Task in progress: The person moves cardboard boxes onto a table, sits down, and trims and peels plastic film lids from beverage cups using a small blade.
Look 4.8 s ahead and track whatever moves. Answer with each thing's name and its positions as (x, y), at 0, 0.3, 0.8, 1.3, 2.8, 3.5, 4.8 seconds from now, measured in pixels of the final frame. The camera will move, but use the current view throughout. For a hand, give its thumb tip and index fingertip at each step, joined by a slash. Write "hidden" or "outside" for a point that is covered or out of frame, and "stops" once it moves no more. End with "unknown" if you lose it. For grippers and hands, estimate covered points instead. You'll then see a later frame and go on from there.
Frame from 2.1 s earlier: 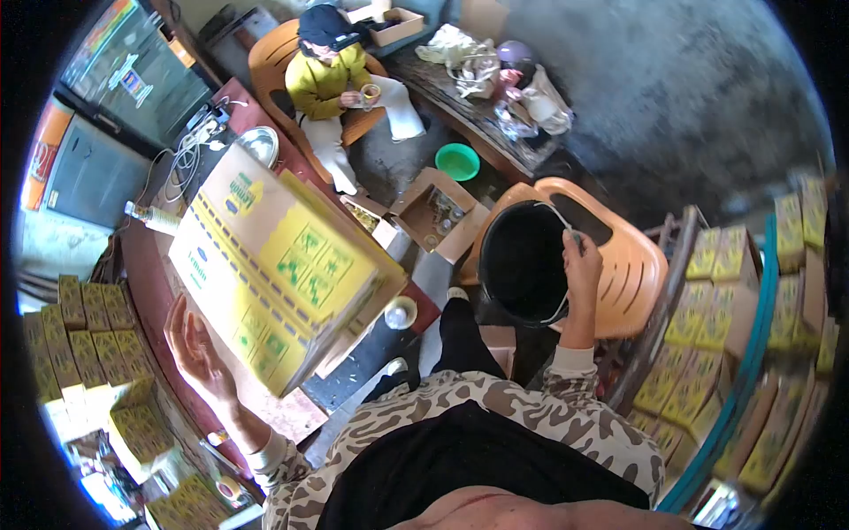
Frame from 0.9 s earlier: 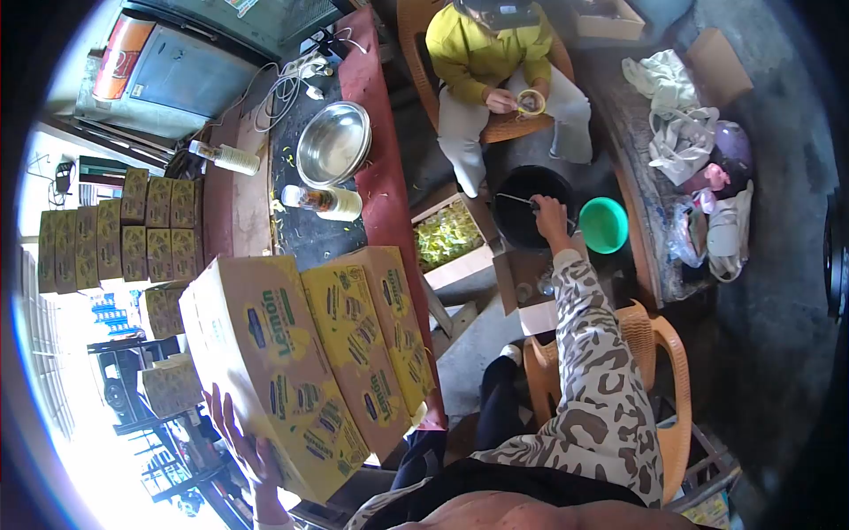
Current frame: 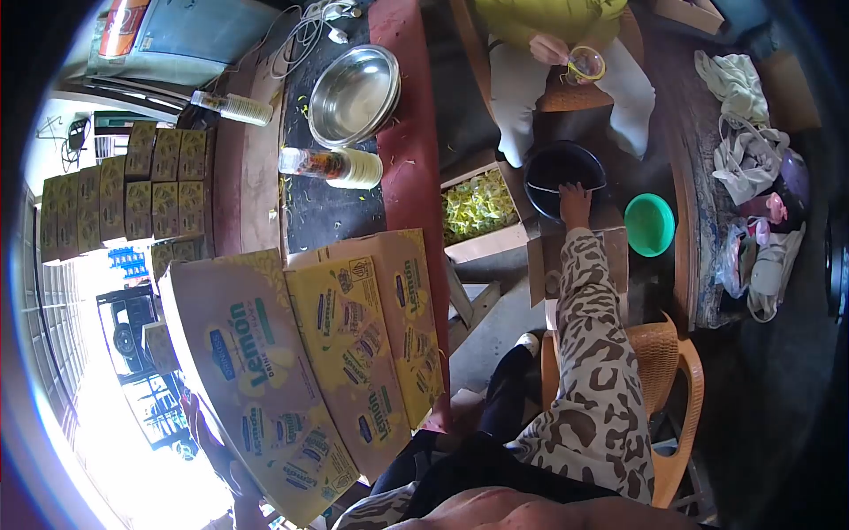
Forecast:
stack of nested plastic cups: hidden hidden (228, 333) (228, 333) (245, 366) (271, 510) (262, 520)
orange plastic chair: (650, 391) (650, 391) (603, 388) (564, 421) (549, 488) (599, 449) (627, 415)
right hand: (563, 193)/(562, 186) (567, 226)/(567, 207) (575, 369)/(581, 360) (577, 397)/(586, 389) (513, 469)/(522, 465) (594, 450)/(599, 442) (591, 424)/(597, 419)

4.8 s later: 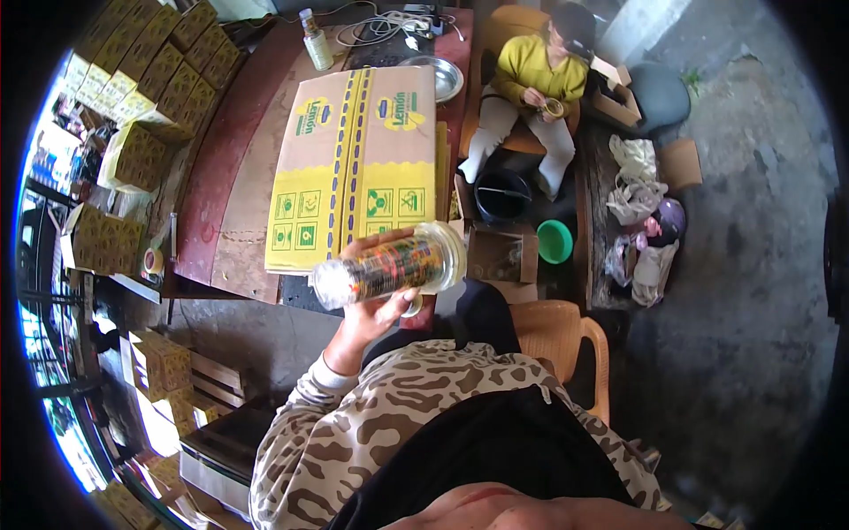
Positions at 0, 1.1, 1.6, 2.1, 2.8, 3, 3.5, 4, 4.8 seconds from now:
stack of yellow lemon drink cartons: (358, 170) (358, 170) (358, 170) (361, 195) (353, 182) (352, 182) (332, 240) stops
stack of nested plastic cups: (389, 266) (334, 340) (382, 315) (408, 312) (403, 304) stops
orange plastic chair: (557, 344) (559, 306) hidden hidden (569, 314) stops
left hand: (416, 294)/(372, 233) (349, 342)/(312, 340) (397, 320)/(372, 309) (417, 321)/(391, 298) (367, 296)/(366, 276) (359, 295)/(369, 287) (366, 301)/(364, 293) (400, 354)/(401, 352) (402, 375)/(402, 375)
right hand: (526, 362)/(528, 361) (560, 306)/(561, 301) (480, 273)/(477, 248) (440, 288)/(431, 247) (431, 293)/(438, 246) (435, 279)/(435, 253) (466, 277)/(462, 260) (530, 289)/(532, 287) (542, 273)/(540, 272)

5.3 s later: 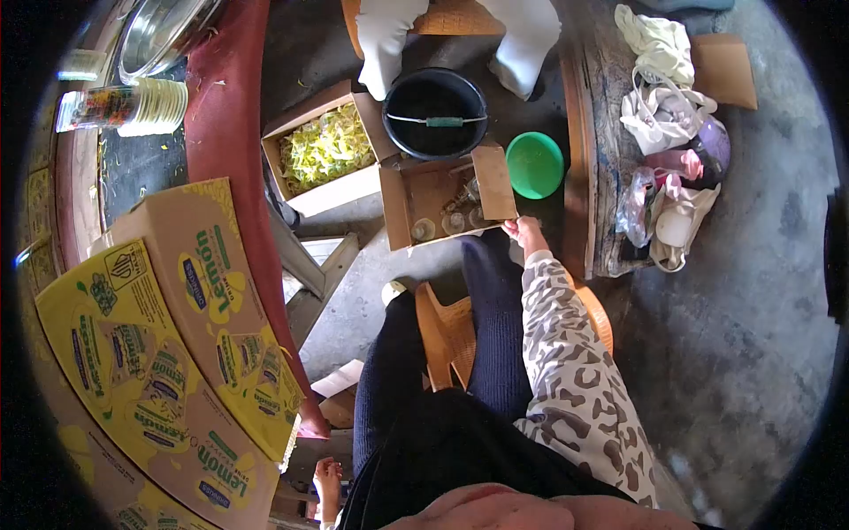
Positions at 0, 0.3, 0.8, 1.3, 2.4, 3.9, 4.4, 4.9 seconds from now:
open brown cardboard box of cups: (446, 199) (450, 198) (448, 202) (449, 198) (456, 216) stops
left hand: (330, 464)/(331, 458) (358, 455)/(357, 447) (419, 287)/(406, 270) (434, 202)/(430, 189) (439, 246)/(428, 234) (435, 268)/(429, 255) (400, 249)/(387, 235) (405, 240)/(389, 228)
right hand: (517, 221)/(511, 214) (508, 216)/(504, 213) (498, 227)/(494, 232) (499, 230)/(504, 239) (498, 231)/(496, 228) (527, 232)/(523, 218) (529, 240)/(528, 241) (522, 259)/(518, 247)

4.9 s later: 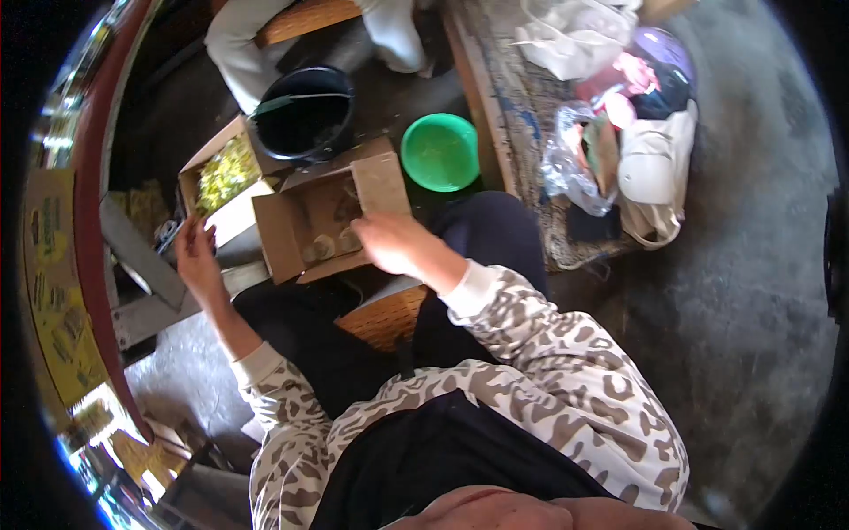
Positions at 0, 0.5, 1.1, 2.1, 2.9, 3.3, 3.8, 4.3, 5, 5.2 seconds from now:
small metal blade: hidden hidden hidden hidden (296, 192) (304, 158) (322, 183) (341, 170) (340, 160) (339, 161)
left hand: (198, 225)/(192, 216) (204, 158)/(203, 145) (198, 176)/(194, 166) (203, 183)/(199, 173) (242, 179)/(239, 174) (302, 180)/(299, 175) (306, 198)/(304, 196) (321, 170)/(319, 170) (369, 205)/(355, 196) (368, 202)/(353, 193)
right hand: (371, 247)/(366, 231) (409, 201)/(408, 198) (333, 226)/(332, 219) (312, 226)/(320, 225) (300, 195)/(305, 198) (314, 167)/(314, 170) (328, 182)/(313, 154) (362, 166)/(360, 166) (359, 151)/(359, 147) (357, 152)/(358, 150)

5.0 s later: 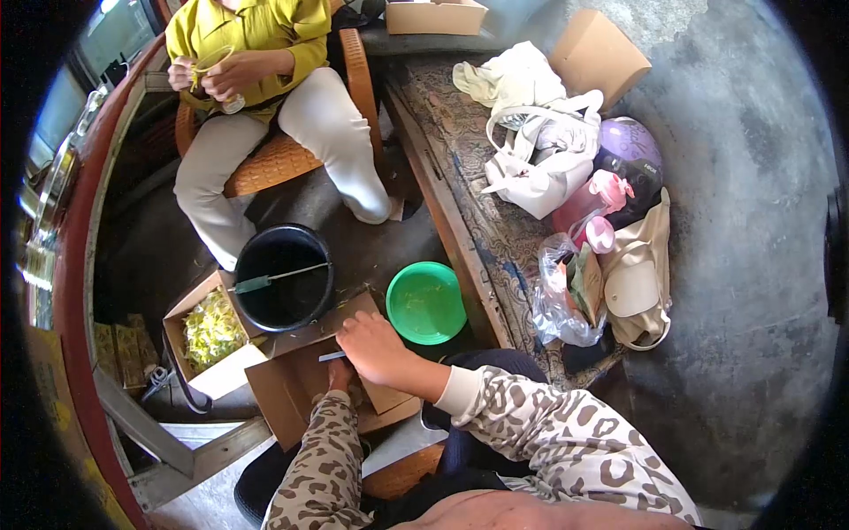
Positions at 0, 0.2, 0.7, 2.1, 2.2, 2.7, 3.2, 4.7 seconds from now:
small metal blade: (333, 356) (332, 356) (332, 357) (290, 380) (291, 382) (297, 383) (293, 386) (296, 391)
plastic cup with yellow film lid: hidden hidden (310, 362) (265, 378) (266, 379) (285, 398) stops
left hand: (362, 363)/(346, 353) (361, 360)/(344, 350) (324, 381)/(301, 345) (281, 386)/(257, 364) (283, 390)/(262, 367) (301, 408)/(290, 382) (293, 410)/(288, 389) (301, 403)/(275, 378)
right hand: (351, 347)/(350, 340) (349, 346)/(349, 341) (339, 341)/(342, 341) (317, 377)/(297, 371) (318, 381)/(297, 375) (319, 392)/(309, 389) stops

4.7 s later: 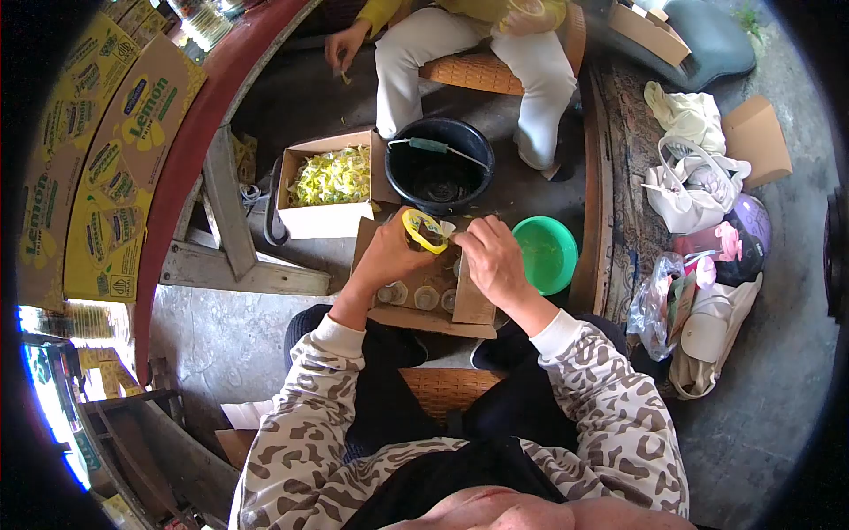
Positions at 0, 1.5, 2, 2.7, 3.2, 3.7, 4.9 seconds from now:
small metal blade: (447, 235) (442, 250) (443, 240) (438, 259) (441, 243) stops
plastic cup with yellow film lid: (421, 238) (411, 268) (408, 249) (410, 264) (409, 248) (409, 253) (416, 258)
left hand: (437, 251)/(424, 219) (428, 285)/(431, 267) (424, 261)/(412, 225) (427, 283)/(427, 257) (422, 259)/(412, 232) (427, 270)/(421, 251) (434, 278)/(428, 249)
right hand: (468, 248)/(461, 239) (463, 262)/(456, 256) (463, 252)/(459, 247) (454, 272)/(451, 267) (463, 257)/(456, 251) (459, 264)/(457, 258) (458, 268)/(457, 264)

